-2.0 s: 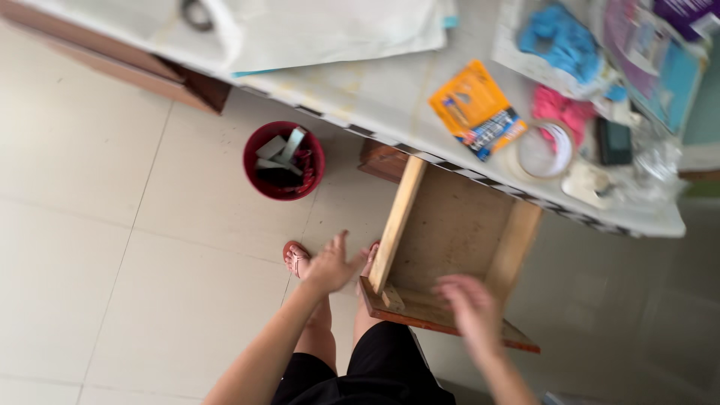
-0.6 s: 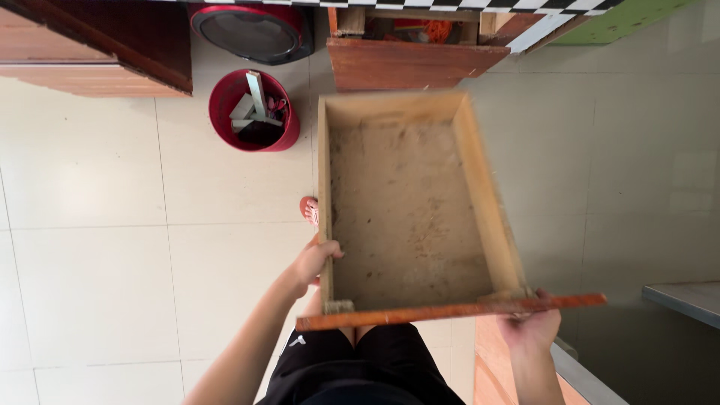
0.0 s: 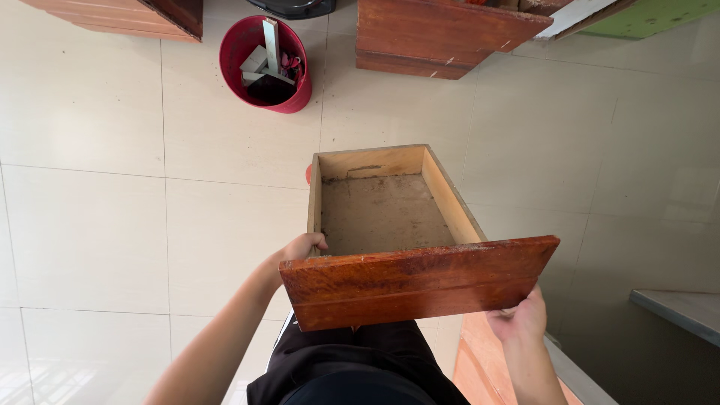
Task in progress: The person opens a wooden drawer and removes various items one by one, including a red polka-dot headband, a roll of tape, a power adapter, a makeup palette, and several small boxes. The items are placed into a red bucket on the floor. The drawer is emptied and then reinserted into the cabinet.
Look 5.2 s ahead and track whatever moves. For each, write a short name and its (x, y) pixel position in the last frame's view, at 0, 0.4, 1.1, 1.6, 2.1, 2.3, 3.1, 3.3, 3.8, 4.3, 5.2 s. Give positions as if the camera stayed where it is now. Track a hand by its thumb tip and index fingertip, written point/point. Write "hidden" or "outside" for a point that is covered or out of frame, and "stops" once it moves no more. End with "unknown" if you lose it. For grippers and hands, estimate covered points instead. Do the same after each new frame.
wooden drawer with reddish-brown front: (394, 234) (400, 208) (421, 157) (424, 147) (388, 170) (345, 171) (252, 215) (217, 220) (241, 209) (226, 142) (277, 145)
left hand: (324, 243)/(328, 254) (332, 206)/(332, 212) (346, 151)/(346, 156) (348, 146)/(347, 155) (315, 210)/(321, 213) (285, 214)/(301, 220) (221, 232)/(228, 210) (229, 228)/(228, 199) (235, 193)/(230, 171) (217, 215)/(228, 217) (317, 209)/(336, 203)
right hand: (527, 277)/(518, 264) (523, 255)/(516, 242) (548, 210)/(534, 199) (553, 214)/(540, 200) (557, 257)/(524, 251) (430, 255)/(459, 255) (346, 293)/(359, 296) (340, 295)/(351, 300) (303, 251)/(316, 264) (209, 136)/(228, 145) (198, 129)/(209, 116)

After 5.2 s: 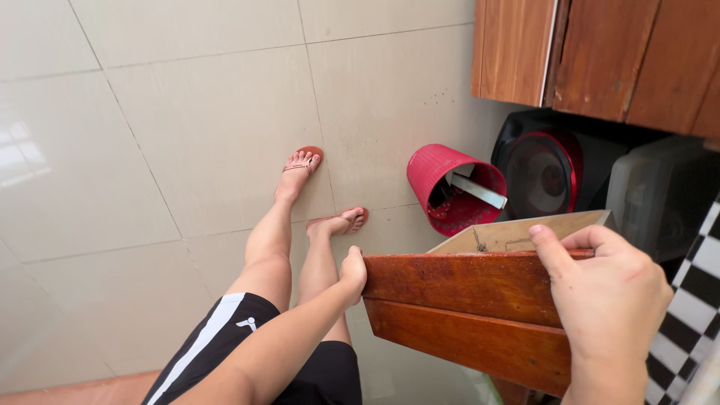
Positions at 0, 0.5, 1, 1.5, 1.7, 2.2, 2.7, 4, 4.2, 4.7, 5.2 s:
wooden drawer with reddish-brown front: (489, 287) (482, 296) (471, 239) (480, 228) (471, 219) (470, 218) (510, 263) outside outside outside outside
left hand: (357, 250)/(364, 261) (366, 252)/(374, 263) (360, 240)/(373, 243) (364, 242)/(375, 241) (362, 234)/(371, 232) (361, 229)/(367, 226) (369, 245)/(374, 240) outside outside outside outside
right hand: (542, 229)/(565, 251) (516, 219)/(547, 229) (471, 160)/(507, 161) (465, 143)/(503, 141) (457, 133)/(498, 131) (459, 130)/(502, 126) (565, 238)/(596, 245) outside outside outside outside

